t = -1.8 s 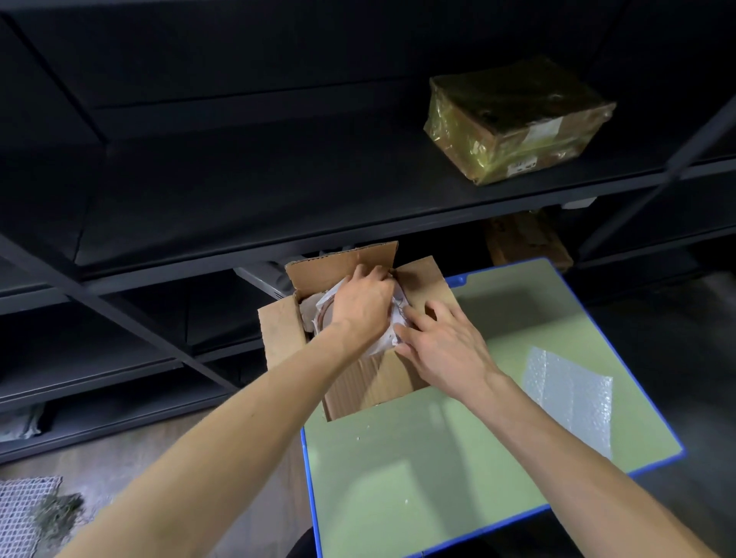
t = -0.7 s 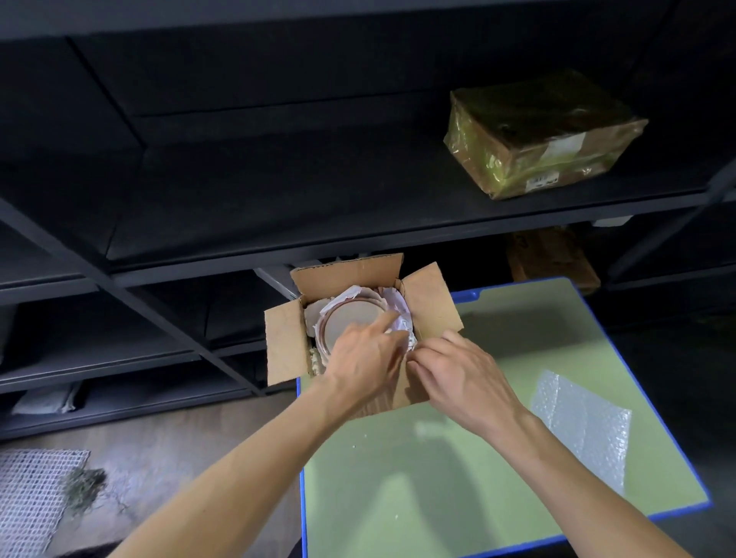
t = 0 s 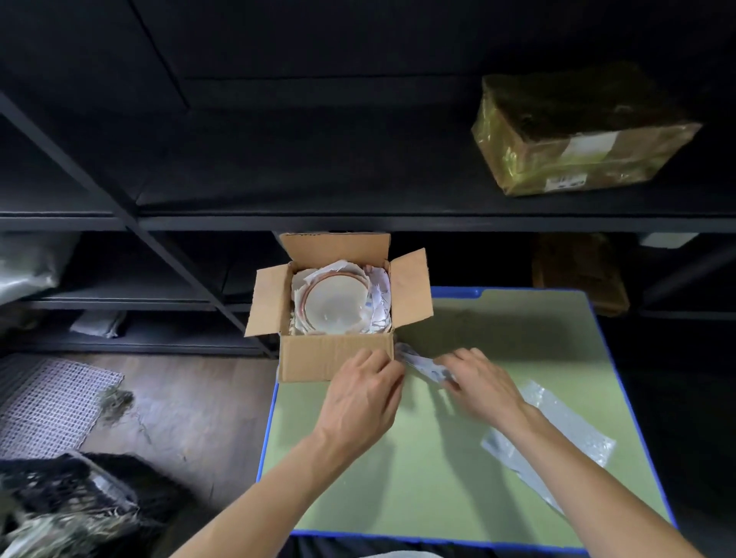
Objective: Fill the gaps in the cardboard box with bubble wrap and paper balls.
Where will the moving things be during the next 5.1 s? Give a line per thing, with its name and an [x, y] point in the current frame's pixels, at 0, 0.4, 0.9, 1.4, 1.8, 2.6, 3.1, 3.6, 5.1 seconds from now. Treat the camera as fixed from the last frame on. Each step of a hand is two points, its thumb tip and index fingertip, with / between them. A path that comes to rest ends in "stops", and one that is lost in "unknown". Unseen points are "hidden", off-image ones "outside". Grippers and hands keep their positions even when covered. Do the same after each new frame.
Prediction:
crumpled white paper strip: [423, 365] [415, 375] [452, 411] [403, 372] [340, 347] [255, 301] [292, 294] [301, 297] [303, 310]
left hand: [400, 371]/[395, 382] [397, 402]/[396, 408] [429, 425]/[431, 386] [381, 384]/[377, 377] [325, 358]/[325, 360] [240, 291]/[236, 306] [278, 277]/[274, 295] [288, 290]/[287, 288] [292, 309]/[298, 276]
right hand: [446, 378]/[437, 360] [439, 386]/[429, 372] [481, 413]/[460, 404] [416, 374]/[406, 363] [343, 344]/[332, 338] [283, 319]/[297, 313] [316, 316]/[309, 314] [307, 298]/[309, 293] [295, 327]/[300, 283]

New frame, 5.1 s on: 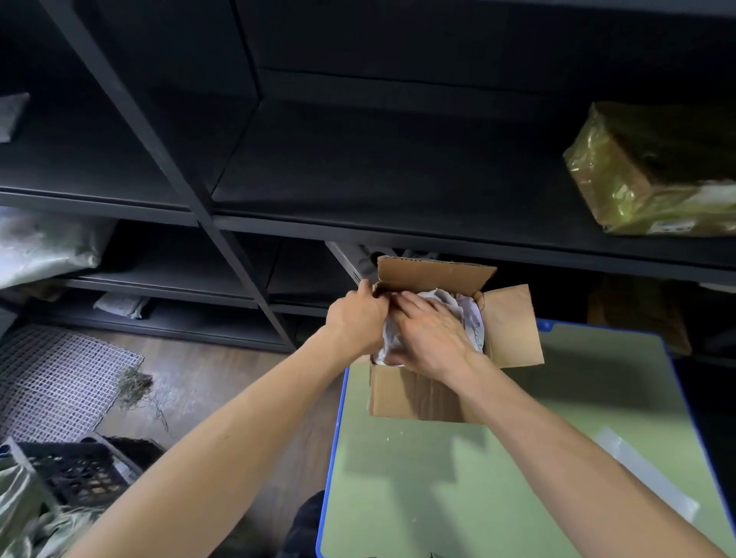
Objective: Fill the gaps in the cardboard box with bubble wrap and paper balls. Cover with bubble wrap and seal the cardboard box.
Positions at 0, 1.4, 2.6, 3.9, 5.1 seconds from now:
bubble wrap sheet: [642, 477] [642, 477] [662, 514] [622, 476] [411, 350]
left hand: [378, 334]/[382, 298] [390, 358]/[391, 361] [609, 493]/[605, 466] [585, 455]/[563, 431] [375, 330]/[371, 313]
right hand: [382, 355]/[385, 306] [441, 369]/[426, 362] [683, 556]/[679, 524] [659, 494]/[670, 514] [454, 357]/[461, 308]

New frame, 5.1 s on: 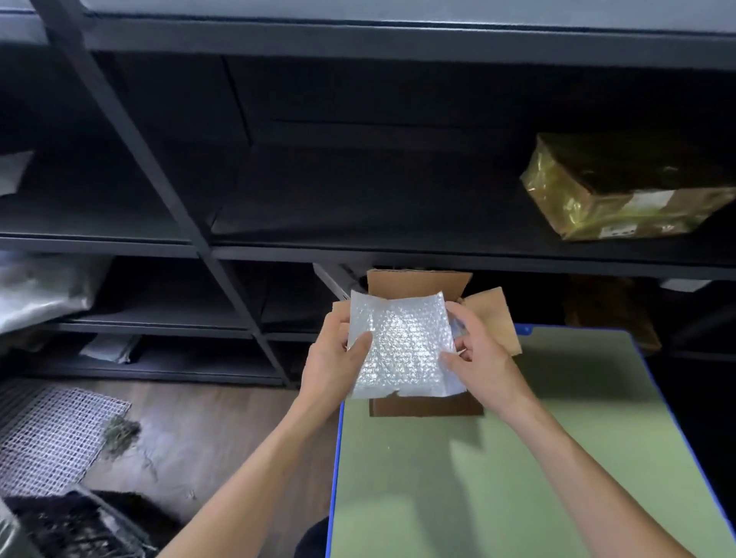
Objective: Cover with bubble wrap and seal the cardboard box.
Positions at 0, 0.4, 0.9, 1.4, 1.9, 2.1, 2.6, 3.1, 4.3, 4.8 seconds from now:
bubble wrap sheet: [401, 345] [411, 325] [422, 324] [424, 326] [423, 327] [428, 328] [426, 327] stops
left hand: [368, 331]/[363, 316] [384, 320]/[383, 290] [402, 324]/[394, 306] [395, 340]/[388, 319] [416, 356]/[392, 312] [409, 357]/[388, 311] [395, 361]/[389, 306] [395, 362]/[390, 302] [376, 353]/[390, 305] [411, 362]/[397, 304]
right hand: [441, 351]/[442, 306] [462, 341]/[450, 321] [440, 336]/[436, 310] [432, 327]/[442, 306] [439, 342]/[441, 318] [447, 358]/[444, 314] [449, 359]/[440, 309] [445, 361]/[438, 299] [464, 350]/[443, 298] [434, 353]/[436, 296]

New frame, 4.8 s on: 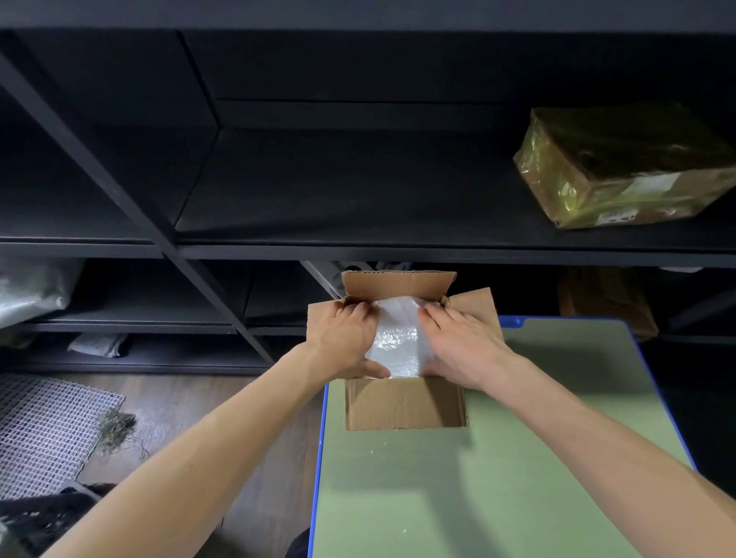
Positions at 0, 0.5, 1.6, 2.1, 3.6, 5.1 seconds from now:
bubble wrap sheet: [398, 338] [397, 336] [398, 330] [386, 329] [386, 329] hidden
left hand: [391, 370]/[377, 305] [360, 359]/[369, 313] [429, 350]/[429, 310] [354, 328]/[328, 301] [425, 360]/[409, 330] [395, 342]/[380, 306]
right hand: [416, 358]/[418, 296] [422, 355]/[419, 291] [435, 336]/[439, 295] [409, 357]/[414, 326] [424, 291]/[420, 257] [409, 335]/[407, 309]

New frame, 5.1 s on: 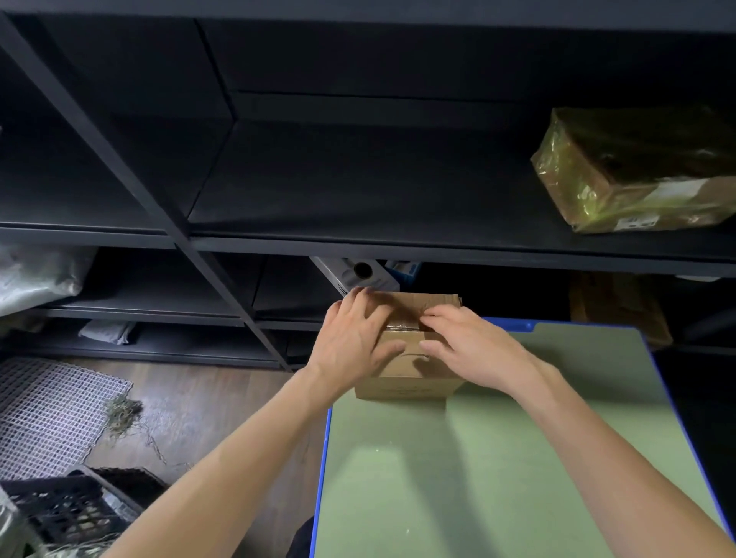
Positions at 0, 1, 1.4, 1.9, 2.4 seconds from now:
left hand: [405, 342]/[391, 306] [397, 310]/[395, 291] [397, 309]/[396, 290] [397, 312]/[395, 292] [391, 337]/[387, 312]
right hand: [420, 337]/[419, 310] [403, 376]/[423, 317] stops

